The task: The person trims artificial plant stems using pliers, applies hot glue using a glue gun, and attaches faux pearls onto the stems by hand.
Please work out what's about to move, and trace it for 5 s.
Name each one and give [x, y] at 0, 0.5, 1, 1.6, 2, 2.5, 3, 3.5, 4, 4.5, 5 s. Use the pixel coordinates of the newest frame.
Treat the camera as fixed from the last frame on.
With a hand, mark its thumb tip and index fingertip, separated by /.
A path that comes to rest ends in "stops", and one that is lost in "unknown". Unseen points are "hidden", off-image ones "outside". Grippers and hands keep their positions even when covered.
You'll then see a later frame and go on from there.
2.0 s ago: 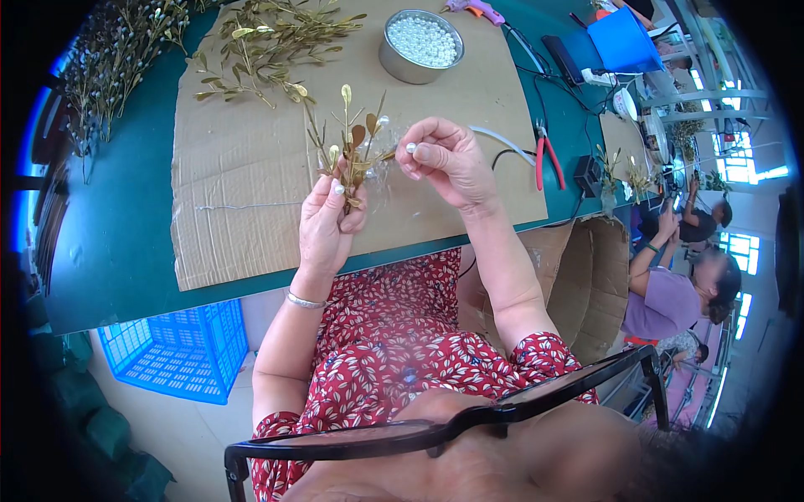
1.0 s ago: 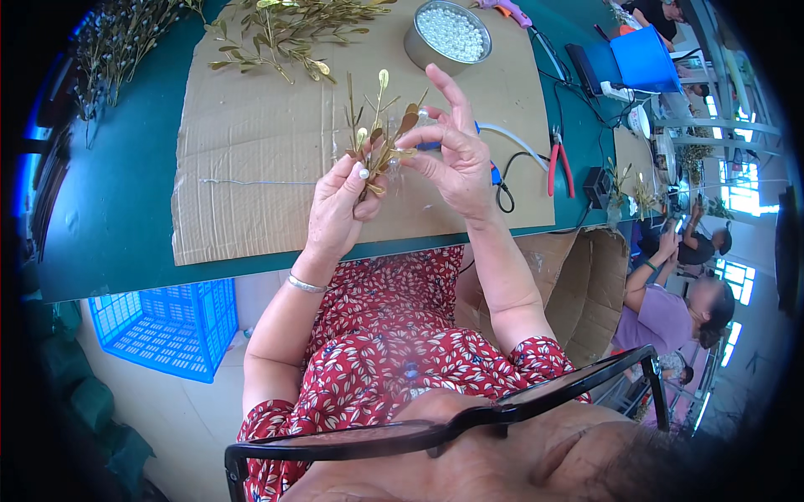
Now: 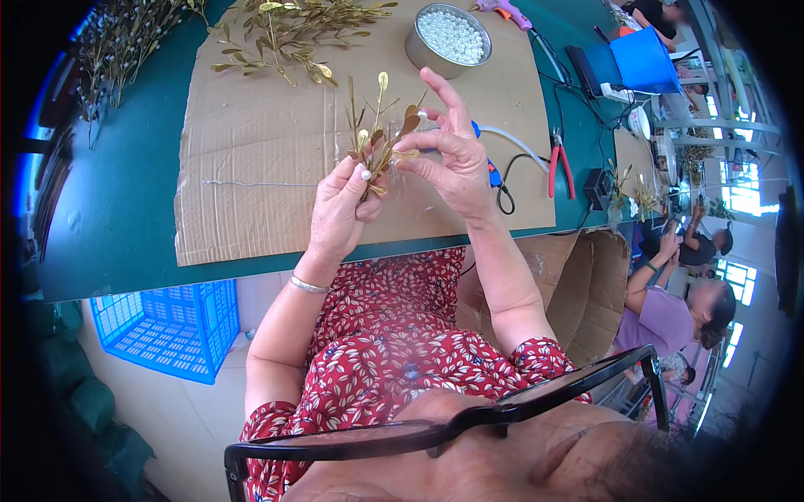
gold leafy sprig: [378, 143] [373, 134] [367, 128] [359, 130] [356, 134] [371, 144] [376, 146] [379, 147] [381, 147] [379, 145] [329, 132]
blue hot glue gun: [436, 147] [436, 147] [436, 147] [452, 138] [542, 169] [524, 184] [518, 181] [520, 181] [520, 179] [531, 179] [473, 134]
white faux pearl: [396, 156] [373, 174] [373, 166] [361, 166] [365, 170] [384, 182] [387, 181] [389, 182] [388, 181] [386, 179] [341, 165]
left hand: [358, 166]/[374, 146] [360, 168]/[353, 136] [357, 167]/[341, 132] [331, 159]/[338, 132] [336, 165]/[342, 141] [341, 168]/[348, 146] [346, 169]/[356, 146] [350, 170]/[358, 148] [352, 172]/[357, 147] [349, 170]/[355, 146] [314, 161]/[322, 136]
right hand: [398, 166]/[399, 150] [468, 169]/[477, 150] [441, 191]/[443, 189] [461, 152]/[464, 152] [526, 202]/[514, 179] [514, 208]/[502, 196] [507, 207]/[494, 198] [510, 205]/[496, 198] [508, 203]/[496, 199] [515, 203]/[501, 193] [477, 152]/[474, 141]

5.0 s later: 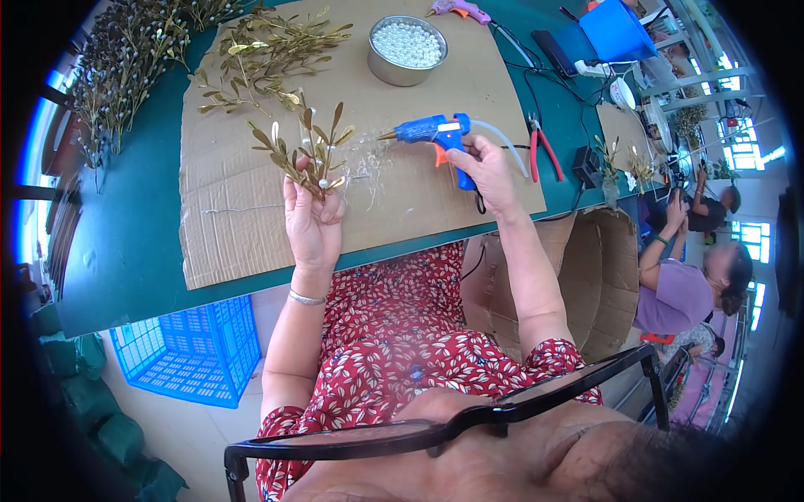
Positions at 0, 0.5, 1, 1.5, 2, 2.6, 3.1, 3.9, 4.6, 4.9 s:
gold leafy sprig: [309, 154] [321, 152] [331, 152] [334, 153] [336, 155] [337, 156] [348, 159] [358, 162] [362, 166] [367, 168]
white faux pearl: [324, 183] [336, 184] [344, 183] [347, 187] [353, 191] [353, 191] [360, 194] hidden hidden hidden
white faux pearl: hidden hidden hidden [433, 143] [425, 161] [430, 156] [426, 158] [424, 163] [427, 166] [431, 166]
left hand: [299, 183]/[304, 159] [309, 184]/[314, 161] [315, 181]/[320, 159] [316, 185]/[318, 160] [318, 188]/[321, 164] [319, 187]/[321, 164] [327, 189]/[330, 166] [335, 193]/[334, 167] [340, 198]/[337, 171] [344, 199]/[340, 171]
right hand: [452, 151]/[450, 140] [419, 51]/[421, 43] [413, 37]/[420, 45] [443, 139]/[424, 135] [434, 164]/[424, 154] [434, 156]/[424, 146] [426, 164]/[430, 151] [418, 174]/[425, 158] [421, 172]/[426, 159] [431, 172]/[434, 159]

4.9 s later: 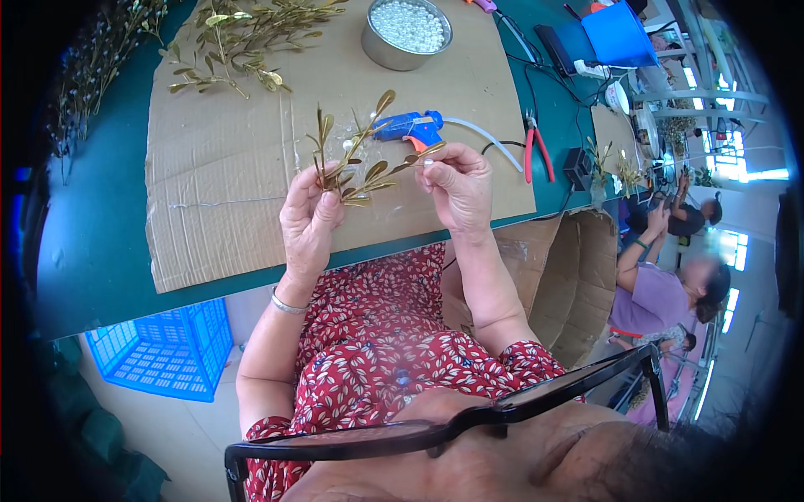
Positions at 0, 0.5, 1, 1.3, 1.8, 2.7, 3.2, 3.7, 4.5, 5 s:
gold leafy sprig: [357, 161] [365, 165] [366, 164] [368, 164] [356, 165] [340, 150] [343, 144] [328, 138] stops
blue hot glue gun: [415, 127] [415, 127] [415, 127] [415, 127] [415, 127] [415, 127] [415, 127] [422, 133] [488, 169] [444, 193]
white faux pearl: [428, 163] [434, 163] [433, 166] [431, 165] [419, 166] [405, 155] [407, 150] [392, 129] [371, 101] [375, 101]
left hand: [329, 194]/[326, 163] [341, 196]/[335, 166] [341, 197]/[336, 163] [342, 196]/[335, 164] [331, 199]/[325, 170] [314, 183]/[306, 151] [315, 180]/[308, 149] [306, 172]/[311, 153] [310, 170]/[306, 146] [302, 168]/[314, 142]
right hand: [427, 170]/[432, 155] [436, 165]/[438, 159] [427, 173]/[439, 162] [423, 171]/[433, 160] [413, 172]/[420, 164] [407, 168]/[409, 155] [408, 164]/[409, 155] [446, 152]/[452, 151] [471, 203]/[467, 182] [432, 230]/[429, 206]

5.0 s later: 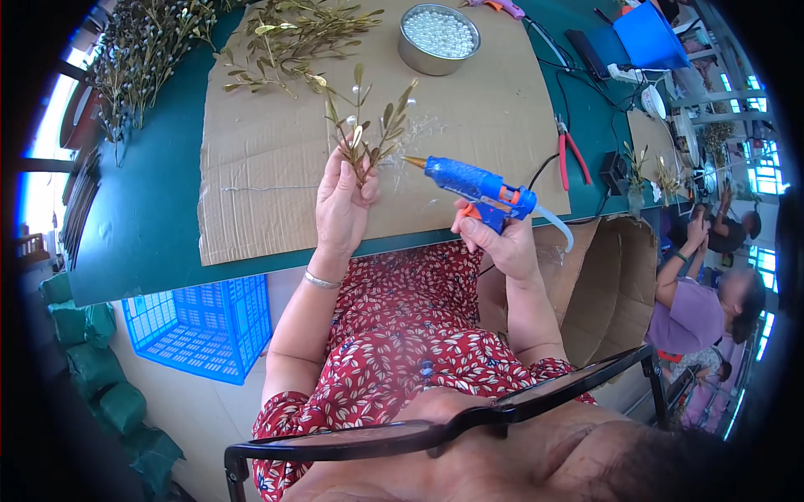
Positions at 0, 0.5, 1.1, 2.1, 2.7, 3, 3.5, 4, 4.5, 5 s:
gold leafy sprig: [366, 132] [353, 128] [354, 125] [388, 143] [396, 147] [398, 148] [395, 147] [395, 146] [394, 146] [333, 135]
blue hot glue gun: [479, 191] [480, 198] [600, 208] [489, 186] [490, 184] [493, 183] [492, 182] [492, 183] [488, 182] [517, 146]
white faux pearl: [412, 102] [390, 96] hidden hidden hidden hidden hidden hidden hidden hidden
left hand: [343, 162]/[355, 139] [338, 165]/[355, 140] [334, 159]/[348, 137] [357, 177]/[364, 153] [365, 180]/[369, 155] stops
right hand: [464, 225]/[462, 202] [474, 235]/[471, 211] [577, 238]/[577, 221] [484, 217]/[477, 204] [488, 213]/[480, 204] [490, 212]/[482, 201] [489, 212]/[483, 205] [488, 211]/[482, 202] [488, 209]/[477, 200] [527, 171]/[513, 151]

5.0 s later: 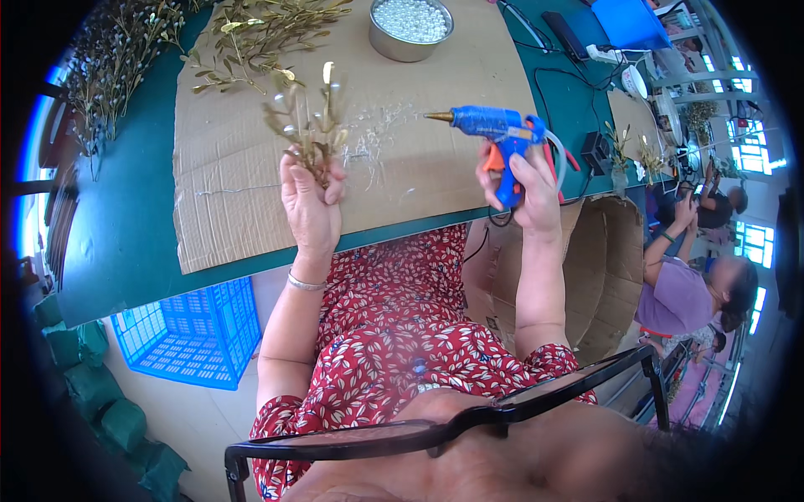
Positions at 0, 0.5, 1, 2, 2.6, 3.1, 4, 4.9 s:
gold leafy sprig: [309, 129] [313, 128] [320, 128] [352, 125] [352, 128] [358, 131] [367, 134] [367, 133]
blue hot glue gun: [498, 129] [430, 121] stops
left hand: [295, 165]/[313, 141] [289, 164]/[311, 139] [299, 167]/[318, 143] [325, 170]/[332, 143] [333, 174]/[332, 144] [340, 178]/[336, 147] [349, 178]/[342, 145] [349, 174]/[344, 144]
right hand: [509, 154]/[493, 136] [447, 129]/[451, 127] [410, 25]/[410, 15] [403, 152]/[394, 145] [411, 150]/[399, 144] [395, 160]/[391, 154] stops

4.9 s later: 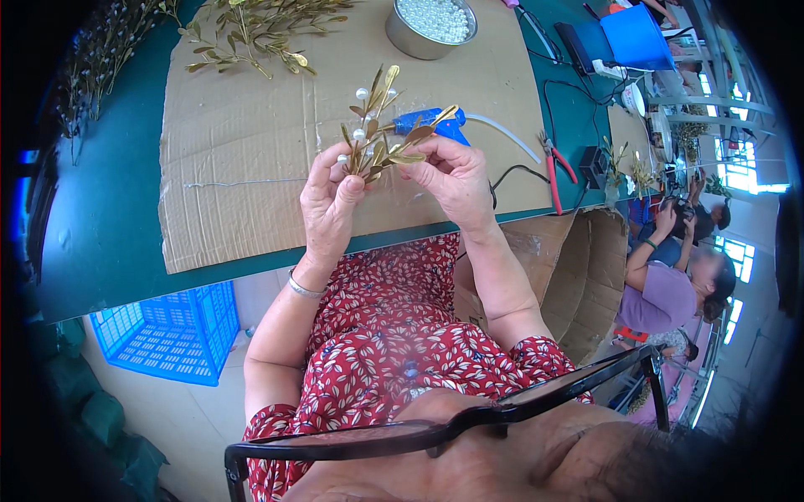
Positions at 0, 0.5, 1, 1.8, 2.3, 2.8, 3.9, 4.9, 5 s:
gold leafy sprig: [377, 132] [334, 124] [339, 116] [342, 125] [348, 121] [352, 124] stops
blue hot glue gun: [437, 123] [437, 123] [466, 105] [481, 150] [486, 152] [481, 151] stops
left hand: [356, 175]/[350, 141] [301, 155]/[339, 133] [316, 159]/[337, 134] [310, 153]/[356, 143] [331, 152]/[354, 135] [335, 155]/[354, 133] stops
right hand: [403, 167]/[402, 156] [468, 145]/[475, 137] [468, 143]/[474, 130] [472, 189]/[459, 179] [474, 186]/[464, 179] [472, 187]/[459, 171] stops

